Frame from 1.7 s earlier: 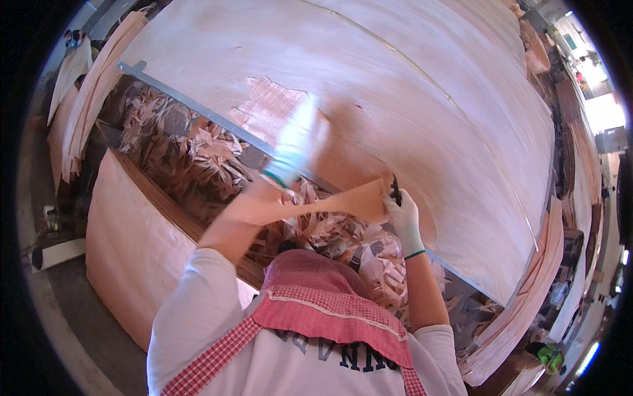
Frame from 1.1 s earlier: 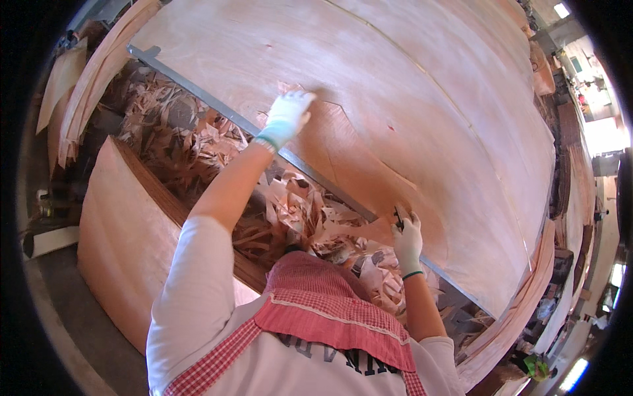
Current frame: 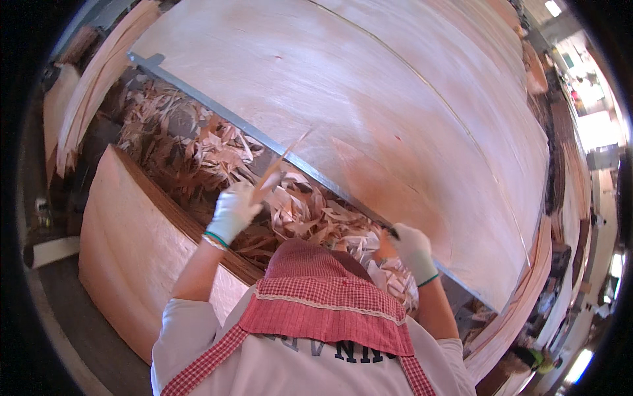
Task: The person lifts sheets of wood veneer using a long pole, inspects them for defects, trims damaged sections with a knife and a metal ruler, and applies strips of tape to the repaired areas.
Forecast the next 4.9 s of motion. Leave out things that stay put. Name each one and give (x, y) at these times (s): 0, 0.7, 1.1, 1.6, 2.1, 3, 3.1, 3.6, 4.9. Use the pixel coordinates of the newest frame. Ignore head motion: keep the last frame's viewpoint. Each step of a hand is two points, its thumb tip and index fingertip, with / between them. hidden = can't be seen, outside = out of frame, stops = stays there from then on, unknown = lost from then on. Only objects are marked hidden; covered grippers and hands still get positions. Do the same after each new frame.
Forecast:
black knife: (393, 233) (333, 183) (298, 142) (287, 55) outside outside outside (320, 233) (349, 204)
jagged veneer offcut: (272, 173) (205, 218) (182, 149) hidden hidden hidden hidden hidden hidden
white perforated tape strip: hidden hidden outside hidden outside outside outside (315, 194) (347, 190)
left hand: (257, 201)/(251, 194) (188, 168)/(185, 164) (201, 56)/(201, 53) outside outside outside outside (318, 167)/(320, 170) (332, 198)/(349, 180)
right hand: (389, 235)/(396, 234) (325, 193)/(322, 195) (288, 133)/(285, 138) (286, 37)/(290, 36) outside outside outside (310, 225)/(312, 227) (346, 202)/(349, 210)

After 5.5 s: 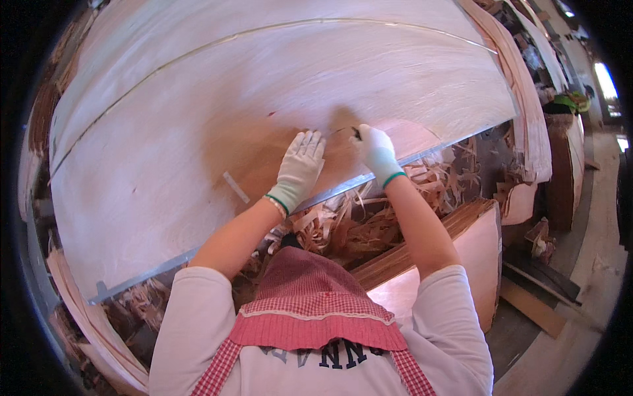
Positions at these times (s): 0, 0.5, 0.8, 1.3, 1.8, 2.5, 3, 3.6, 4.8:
black knife: (357, 134) (403, 117) (405, 136) (438, 141) (400, 197) (416, 172) (391, 248) (279, 244) (316, 207)
large pale veneer sheet: (277, 109) (277, 109) (277, 109) (277, 109) (277, 109) (277, 109) (277, 109) (244, 121) (252, 108)
white perforated tape strip: (338, 132) (389, 116) (398, 130) (435, 136) stops
left hand: (323, 161)/(323, 137) (371, 131)/(387, 112) (381, 135)/(393, 121) (423, 137)/(437, 126) (320, 177)/(327, 160) (285, 210)/(291, 193) (237, 238)/(234, 229) (233, 230)/(222, 220) (223, 206)/(221, 202)
right hand: (354, 137)/(362, 136) (390, 117)/(403, 122) (393, 134)/(398, 139) (428, 141)/(433, 150) (406, 175)/(398, 179) (409, 167)/(407, 171) (387, 230)/(386, 230) (272, 217)/(268, 223) (307, 183)/(304, 189)

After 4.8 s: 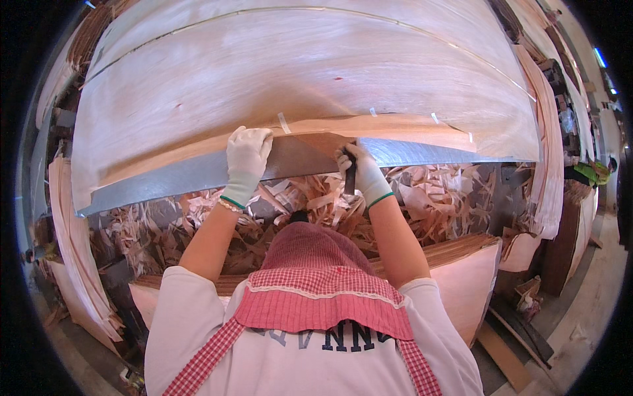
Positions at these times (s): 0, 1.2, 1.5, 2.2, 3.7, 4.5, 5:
black knife: (350, 171) (142, 274) (118, 288) (61, 277) (68, 224) (37, 223) (43, 283)
large pale veneer sheet: (307, 79) (104, 121) stops
long pink veneer sheet: hidden (73, 263) (73, 263) (73, 263) (66, 265) (44, 218) (49, 202)
left hand: (269, 139)/(268, 135) (185, 253)/(182, 245) (138, 267)/(140, 266) (99, 253)/(101, 252) (77, 310)/(77, 308) (43, 264)/(43, 258) (35, 213)/(35, 207)
right hand: (349, 147)/(345, 152) (227, 215)/(230, 214) (120, 292)/(119, 290) (63, 283)/(63, 285) (61, 221)/(64, 221) (37, 214)/(39, 204) unknown

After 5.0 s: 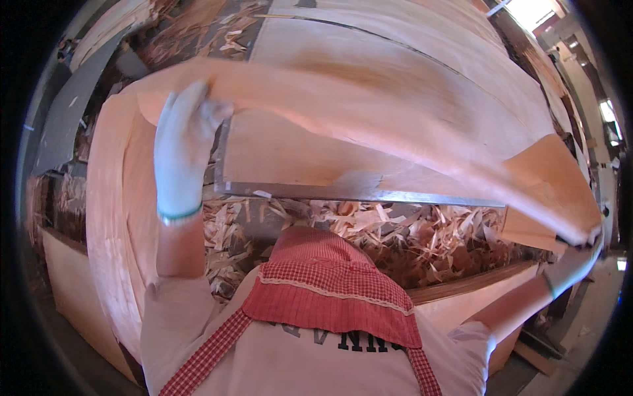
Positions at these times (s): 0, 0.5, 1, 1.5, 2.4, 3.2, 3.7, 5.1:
black knife: (578, 241) (530, 122) (500, 111) (463, 157) (474, 208) (425, 169) hidden (408, 87)
long pink veneer sheet: (386, 124) (395, 104) (387, 111) (393, 102) (384, 152) (383, 141) (383, 141) (391, 146)
left hand: (192, 97)/(206, 83) (324, 55)/(326, 53) (293, 153)/(293, 152) (298, 117)/(297, 119) (314, 178)/(315, 181) (294, 168)/(292, 158) (287, 160)/(280, 149) (306, 168)/(301, 160)
right hand: (590, 230)/(602, 222) (536, 106)/(535, 108) (502, 91)/(496, 96) (470, 135)/(464, 141) (477, 190)/(477, 194) (425, 174)/(427, 174) (306, 170)/(310, 170) (407, 100)/(410, 95)

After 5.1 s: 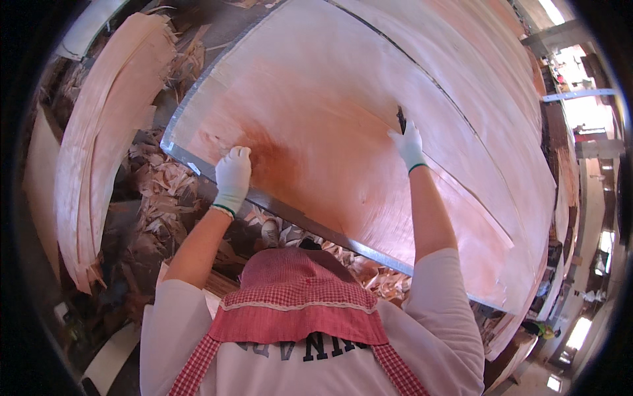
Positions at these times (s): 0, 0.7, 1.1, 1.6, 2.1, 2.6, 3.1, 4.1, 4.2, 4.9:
black knife: (402, 120) (467, 78) (486, 160) (566, 94) (575, 130) (588, 244) (598, 256) (267, 229) (260, 230) (249, 210)
long pink veneer sheet: (356, 173) (406, 104) (417, 111) (427, 136) stops
white perforated tape strip: (574, 95) (574, 95) (574, 95) (583, 92) (610, 132) hidden hidden (236, 208) (230, 206) (236, 173)
left hand: (247, 160)/(245, 151) (250, 170)/(247, 160) (249, 160)/(247, 156) (266, 129)/(263, 116) (483, 123)/(484, 111) (594, 174)/(590, 164) unknown
right hand: (393, 133)/(401, 130) (459, 79)/(468, 75) (501, 144)/(491, 141) (581, 76)/(575, 73) (576, 116)/(575, 115) (601, 219)/(600, 218) (613, 239)/(614, 234) (256, 227)/(264, 227) (250, 228)/(258, 228) (239, 201)/(240, 204)

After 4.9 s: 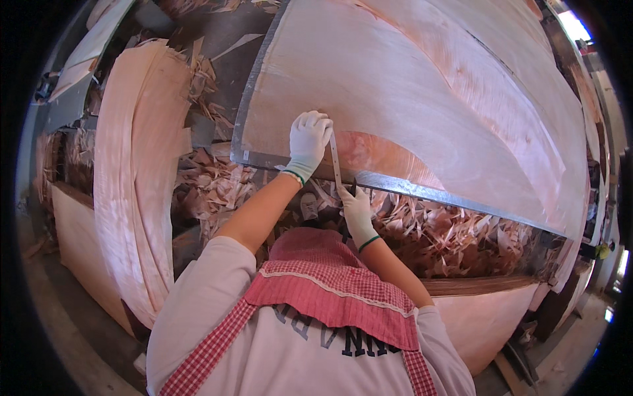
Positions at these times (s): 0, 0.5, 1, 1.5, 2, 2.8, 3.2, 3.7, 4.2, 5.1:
black knife: (353, 192) (351, 208) (416, 168) (439, 173) (434, 234) (359, 216) (383, 215) (407, 199) (404, 189) (398, 167)
large pale veneer sheet: (405, 109) (405, 109) (405, 109) (405, 109) (405, 109) (402, 103) (412, 104) (420, 112) (428, 109) (400, 102)
white perforated tape strip: (335, 158) (334, 154) (404, 149) (430, 167) (434, 171) stops
reddish veneer patch: (381, 158) (381, 158) (381, 158) (381, 158) (381, 158) (382, 156) (394, 141) (388, 140) (388, 137) (376, 152)
left hand: (331, 130)/(329, 123) (330, 129)/(326, 114) (346, 148)/(343, 121) (399, 162)/(417, 155) (300, 115)/(289, 102) (254, 128)/(252, 129) (238, 84)/(240, 86) (241, 76)/(243, 78) (239, 80)/(243, 80) (178, 153)/(181, 152)
right hand: (341, 186)/(340, 189) (342, 185)/(340, 191) (404, 164)/(402, 170) (430, 168)/(430, 174) (438, 219)/(430, 224) (359, 191)/(354, 195) (389, 192)/(381, 194) (417, 178)/(413, 180) (370, 168)/(384, 154) (385, 169)/(381, 179)

